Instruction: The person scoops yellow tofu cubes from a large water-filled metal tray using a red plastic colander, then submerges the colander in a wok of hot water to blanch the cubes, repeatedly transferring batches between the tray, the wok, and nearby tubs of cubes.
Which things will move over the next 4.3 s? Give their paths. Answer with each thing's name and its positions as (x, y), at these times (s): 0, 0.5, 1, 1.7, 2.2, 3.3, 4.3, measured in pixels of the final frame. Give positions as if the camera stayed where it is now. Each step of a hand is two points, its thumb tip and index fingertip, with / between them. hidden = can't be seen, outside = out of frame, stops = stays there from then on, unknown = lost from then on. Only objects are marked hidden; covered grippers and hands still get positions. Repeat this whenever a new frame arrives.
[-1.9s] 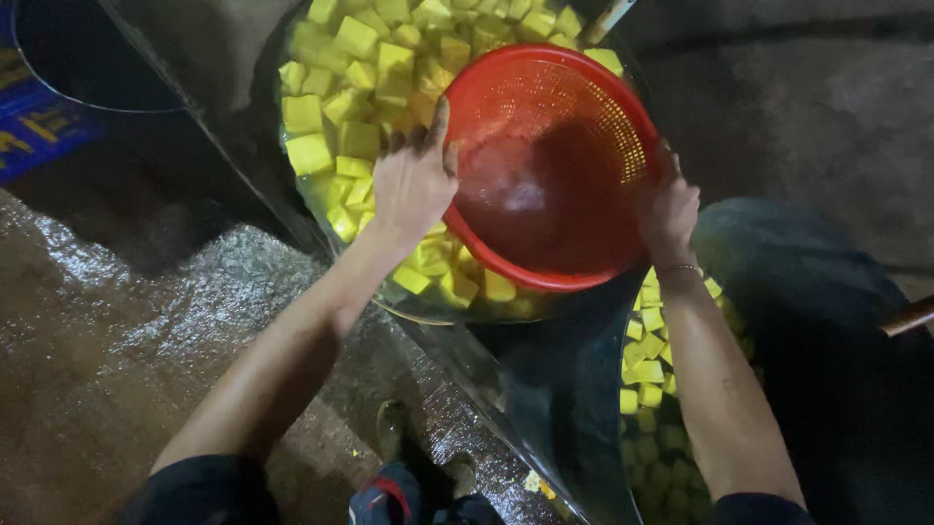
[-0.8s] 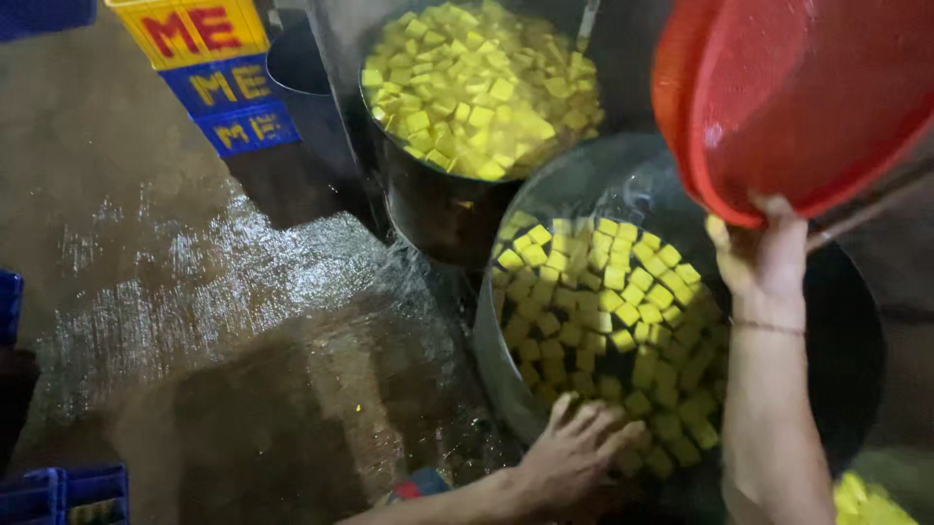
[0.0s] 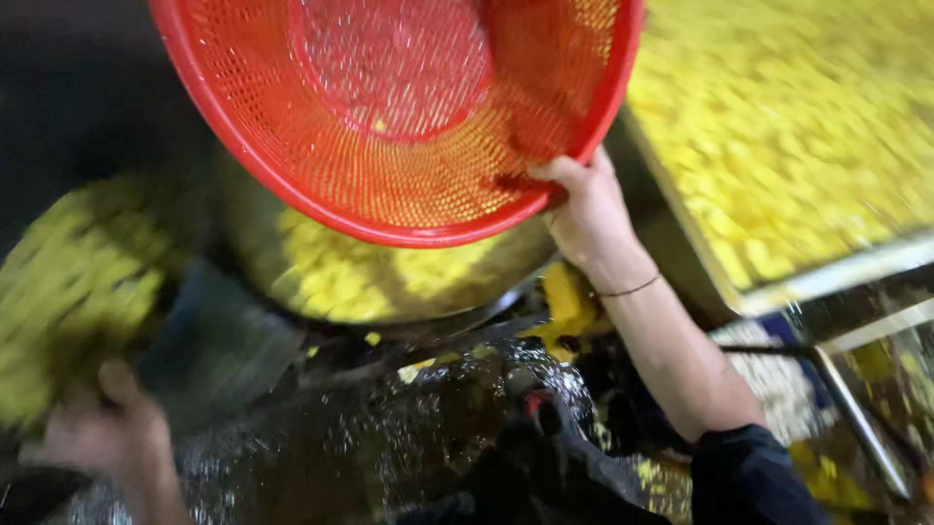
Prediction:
red plastic colander: (397, 88) outside outside (759, 99) (784, 176) (744, 183) (744, 158)
left hand: (141, 341)/(103, 358) (591, 218)/(549, 186) (524, 278)/(496, 273) (552, 247)/(511, 249) (595, 233)/(553, 217) (532, 266)/(508, 275) (659, 171)/(646, 148)
right hand: (546, 164)/(546, 117) (861, 45)/(888, 6) (741, 17)/outside (758, 149)/(768, 104) (741, 194)/(806, 160) (751, 156)/(759, 142) (786, 151)/(796, 140)

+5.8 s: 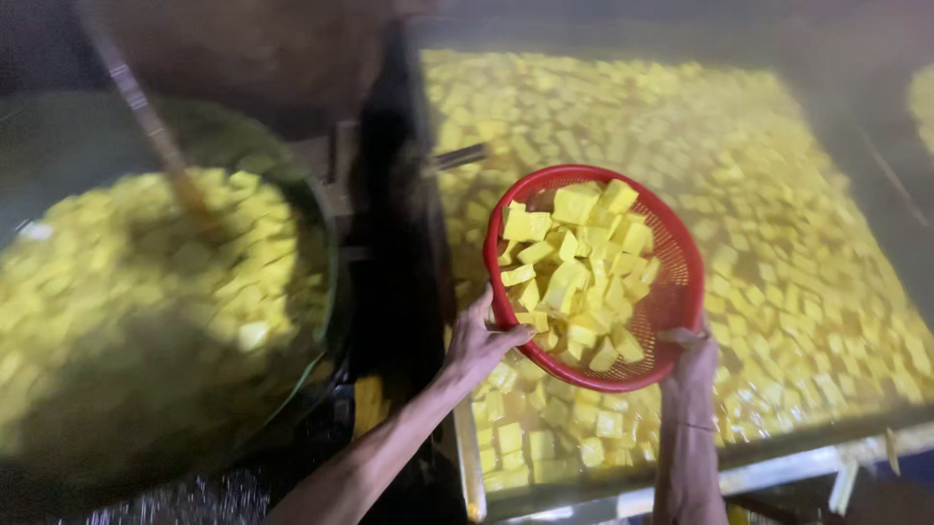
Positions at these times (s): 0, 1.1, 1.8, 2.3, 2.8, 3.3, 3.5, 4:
red plastic colander: (594, 277) (295, 247) (399, 173) (579, 297) (504, 274) (627, 324) (603, 328) (744, 282)
batch of yellow tofu cubes: (576, 271) (281, 261) hidden hidden hidden hidden hidden hidden
left hand: (531, 331)/(513, 281) (284, 346)/(310, 336) (276, 351)/(295, 348) (165, 334)/(166, 351) (274, 426)/(240, 440) (242, 440)/(229, 425) (220, 507)/(222, 489) (342, 359)/(291, 329)
right hand: (671, 332)/(681, 293) (312, 192)/(284, 134) (479, 215)/(473, 179) (601, 365)/(590, 341) (536, 387)/(527, 362) (625, 449)/(623, 429) (605, 444)/(628, 417) (797, 344)/(813, 327)

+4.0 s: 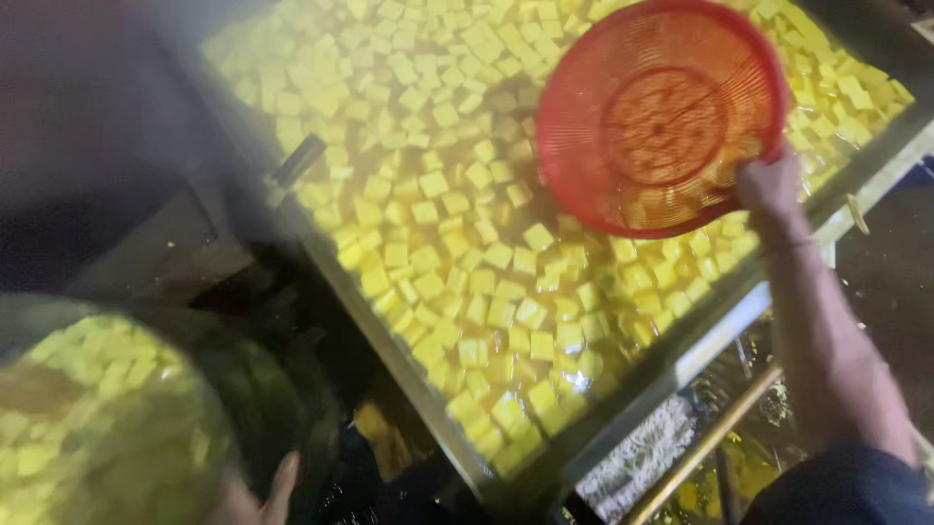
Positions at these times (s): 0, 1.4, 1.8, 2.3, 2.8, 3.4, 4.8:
red plastic colander: (661, 117) (627, 262) (591, 270) (567, 245) (551, 227) (545, 228) (458, 216)
batch of yellow tofu cubes: hidden hidden hidden hidden hidden (514, 229) (421, 219)
left hand: (302, 426)/(236, 426) (353, 454)/(324, 457) (349, 450)/(315, 448) (317, 467)/(293, 497) (292, 457)/(215, 452) (489, 306)/(452, 295) (400, 370)/(354, 323)
right hand: (738, 156)/(748, 129) (594, 275)/(657, 243) (586, 278)/(605, 265) (581, 216)/(584, 193) (568, 209)/(575, 180) (584, 222)/(599, 194) (609, 203)/(586, 175)

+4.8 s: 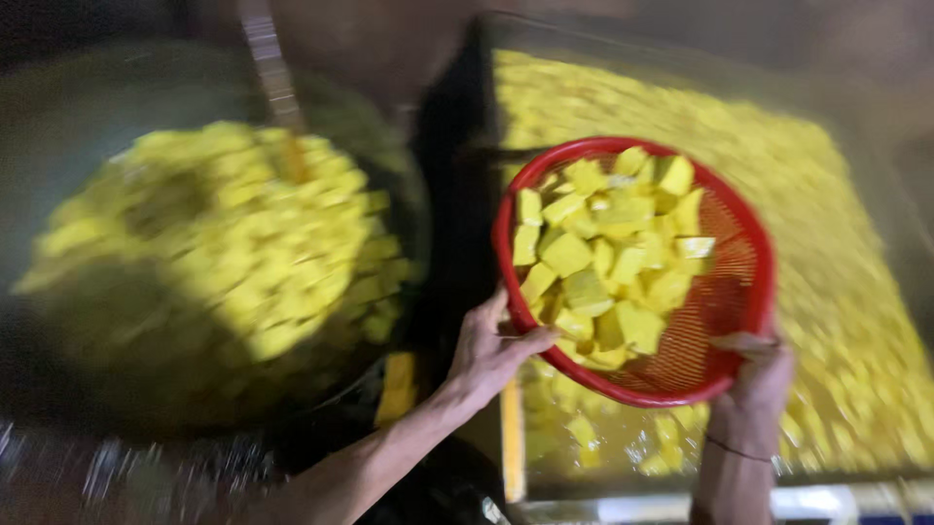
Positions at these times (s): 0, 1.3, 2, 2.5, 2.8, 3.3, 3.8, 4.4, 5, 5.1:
red plastic colander: (636, 271) outside outside outside (324, 158) (676, 203) (605, 142) (609, 224) (628, 327) (627, 342)
batch of yellow tofu cubes: (607, 255) outside hidden hidden hidden hidden hidden hidden hidden hidden
left hand: (552, 333)/(534, 282) outside outside outside (314, 273)/(297, 225) (423, 335)/(393, 305) (347, 353)/(324, 327) (373, 315)/(333, 295) (415, 343)/(379, 306) (419, 345)/(387, 304)
right hand: (732, 345)/(725, 314) outside (241, 271)/(253, 243) (28, 198)/(62, 136) (367, 212)/(393, 167) (703, 249)/(716, 227) (605, 172)/(596, 137) (602, 255)/(601, 222) (608, 350)/(638, 314) (608, 359)/(644, 328)

